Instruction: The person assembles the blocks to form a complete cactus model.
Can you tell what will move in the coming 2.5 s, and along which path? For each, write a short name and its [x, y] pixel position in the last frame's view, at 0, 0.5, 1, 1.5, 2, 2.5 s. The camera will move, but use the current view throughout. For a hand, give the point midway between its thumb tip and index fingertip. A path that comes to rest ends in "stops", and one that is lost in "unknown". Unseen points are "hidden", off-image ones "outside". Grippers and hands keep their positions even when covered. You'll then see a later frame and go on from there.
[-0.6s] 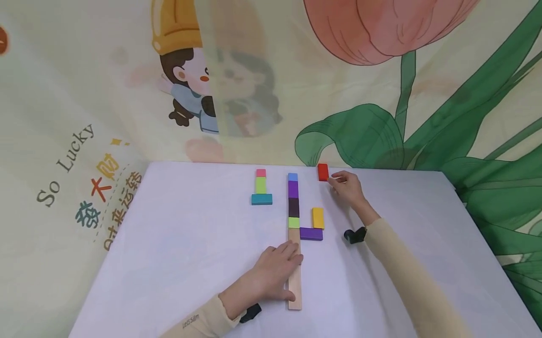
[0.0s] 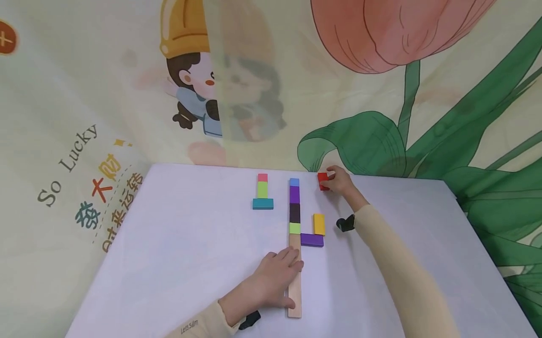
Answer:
red rectangular block: [323, 181] [322, 184] [319, 203] stops
right hand: [324, 177] [322, 179] [321, 197] stops

